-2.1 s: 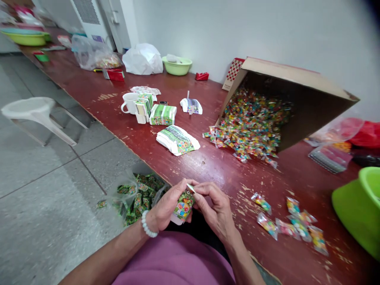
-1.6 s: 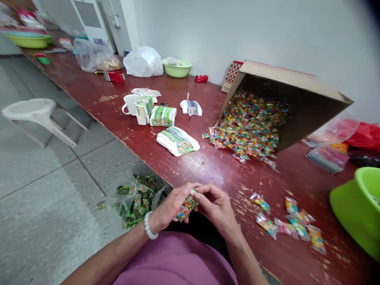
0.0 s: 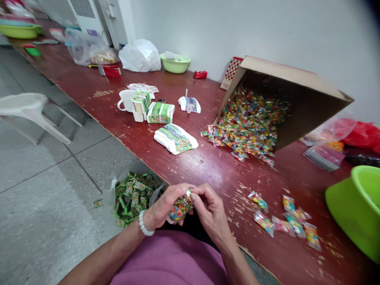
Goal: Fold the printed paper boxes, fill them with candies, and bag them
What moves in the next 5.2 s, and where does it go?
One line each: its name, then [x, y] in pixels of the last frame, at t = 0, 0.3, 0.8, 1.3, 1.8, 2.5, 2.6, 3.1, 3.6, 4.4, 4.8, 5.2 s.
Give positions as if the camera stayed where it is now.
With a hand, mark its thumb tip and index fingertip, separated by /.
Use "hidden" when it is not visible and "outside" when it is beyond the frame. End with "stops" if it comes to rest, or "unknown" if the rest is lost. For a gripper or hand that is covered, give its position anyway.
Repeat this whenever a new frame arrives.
green printed paper box: [180, 208] [181, 210] [181, 212] [181, 215] [183, 211] [185, 214] [185, 214] [188, 208] [189, 206] [187, 203] [187, 200] [188, 200]
left hand: [189, 187]/[199, 189] [192, 188]/[201, 194] [192, 192]/[198, 205] [195, 195]/[196, 209] [194, 189]/[202, 196] [195, 194]/[201, 194] [193, 195]/[201, 192] [199, 219]/[201, 196] [192, 217]/[201, 196] [200, 217]/[198, 199] [196, 213]/[199, 193] [194, 212]/[199, 194]
right hand: [193, 194]/[192, 200] [191, 194]/[190, 197] [191, 197]/[193, 204] [192, 197]/[195, 203] [194, 194]/[192, 200] [196, 198]/[195, 206] [195, 198]/[195, 205] [195, 200]/[195, 202] [194, 200]/[195, 203] [194, 202]/[186, 197] [193, 200]/[188, 193] [191, 201]/[190, 192]

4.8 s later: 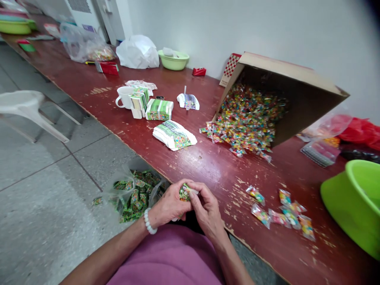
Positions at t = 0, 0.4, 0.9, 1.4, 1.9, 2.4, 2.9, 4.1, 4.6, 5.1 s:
green printed paper box: [185, 193] [186, 194] [187, 196] [190, 196] [187, 204] [185, 206] [187, 204] [189, 196] [188, 167] [187, 166]
small clear candy packet: hidden hidden hidden hidden hidden hidden hidden hidden [242, 150] [242, 159]
small clear candy packet: hidden hidden hidden hidden hidden hidden hidden hidden [236, 149] [231, 157]
left hand: [195, 205]/[197, 187] [192, 205]/[197, 188] [198, 206]/[198, 188] [201, 206]/[200, 188] [190, 185]/[201, 186] [192, 192]/[199, 185] [192, 184]/[201, 189] [192, 177]/[201, 175] [189, 164]/[183, 156] [182, 172]/[189, 166]
right hand: [192, 193]/[186, 187] [190, 194]/[189, 186] [195, 192]/[191, 193] [196, 191]/[193, 194] [198, 188]/[195, 193] [194, 190]/[190, 194] [202, 188]/[194, 191] [200, 193]/[203, 177] [237, 152]/[239, 145] [241, 151]/[238, 152]

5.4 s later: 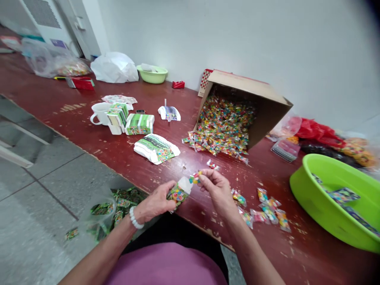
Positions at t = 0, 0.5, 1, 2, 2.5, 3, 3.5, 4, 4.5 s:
green printed paper box: [179, 194] [182, 208] [173, 208] [171, 217] [169, 218] [166, 220] hidden hidden hidden
small clear candy packet: [195, 177] [190, 195] hidden hidden hidden hidden hidden hidden hidden
left hand: [177, 204]/[184, 194] [191, 221]/[194, 200] [175, 187]/[185, 197] [174, 191]/[186, 192] [176, 194]/[187, 194] [167, 193]/[176, 200] [120, 179]/[123, 171] [165, 162]/[164, 154] [161, 156]/[159, 153]
right hand: [201, 175]/[200, 174] [195, 190]/[192, 183] [196, 195]/[192, 194] [179, 203]/[179, 204] [177, 210]/[175, 208] [163, 230]/[164, 199] [173, 210]/[173, 197] [174, 207]/[170, 201] [174, 206]/[171, 202]

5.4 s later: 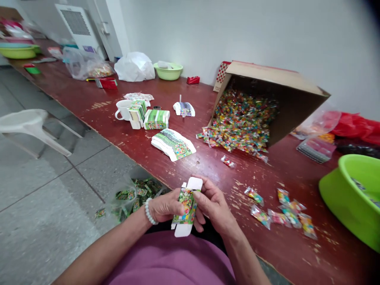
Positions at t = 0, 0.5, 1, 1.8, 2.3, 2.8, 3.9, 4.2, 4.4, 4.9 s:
green printed paper box: [186, 207] [194, 215] [197, 217] [195, 217] [194, 220] [196, 220] [200, 199] [199, 208] [197, 211] [194, 211]
left hand: [184, 214]/[203, 214] [188, 236]/[217, 213] [201, 237]/[219, 211] [205, 232]/[206, 227] [202, 243]/[205, 227] [207, 242]/[201, 234] [201, 199]/[197, 177] [202, 201]/[203, 191] [200, 197]/[203, 195] [197, 188]/[204, 191]
right hand: [195, 192]/[192, 179] [197, 207]/[196, 179] [205, 208]/[204, 197] [208, 211]/[207, 215] [213, 231]/[210, 225] [207, 227]/[206, 218] [209, 193]/[206, 185] [209, 191]/[205, 195] [207, 194]/[207, 190] [205, 196]/[202, 197]

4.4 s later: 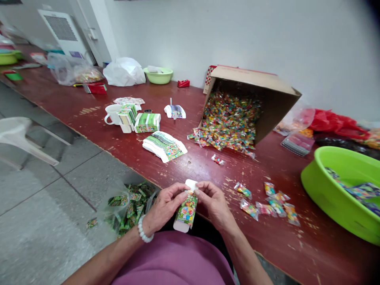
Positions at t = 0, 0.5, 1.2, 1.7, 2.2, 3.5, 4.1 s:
green printed paper box: [187, 208] [184, 208] [184, 206] [182, 207] [160, 219] [172, 201] [173, 203]
left hand: [189, 194]/[193, 193] [186, 186]/[194, 189] [184, 182]/[199, 194] [187, 183]/[194, 184] [164, 213]/[165, 204] [174, 183]/[183, 191] [178, 188]/[183, 188]
right hand: [195, 191]/[196, 187] [194, 193]/[192, 194] [189, 190]/[192, 194] [189, 192]/[186, 193] unknown

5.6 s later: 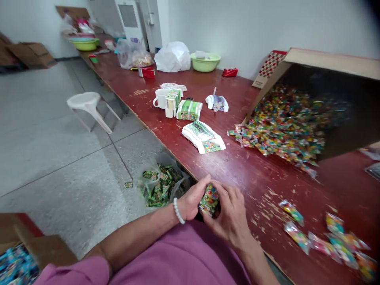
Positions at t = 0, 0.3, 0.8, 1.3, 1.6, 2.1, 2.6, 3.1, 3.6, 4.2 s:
green printed paper box: [209, 199] [181, 180] hidden hidden hidden hidden hidden hidden hidden hidden
green printed paper box: [207, 138] [207, 138] [206, 138] [206, 139] [206, 140] [220, 169] [229, 181] [231, 175] [232, 176] [229, 183]
left hand: [213, 177]/[220, 188] [185, 169]/[188, 166] [205, 146]/[202, 137] [207, 147]/[205, 141] [207, 145]/[204, 140] [219, 164]/[210, 164] [236, 191]/[239, 196] [244, 182]/[237, 186] [237, 175]/[231, 158] [238, 176]/[235, 172]
right hand: [205, 206]/[209, 182] [198, 197]/[210, 170] [211, 185]/[210, 179] [213, 185]/[210, 178] [215, 184]/[212, 178] [236, 166]/[233, 162] [241, 176]/[233, 164] [243, 171]/[238, 177] [246, 172]/[243, 168] [243, 172]/[240, 168]

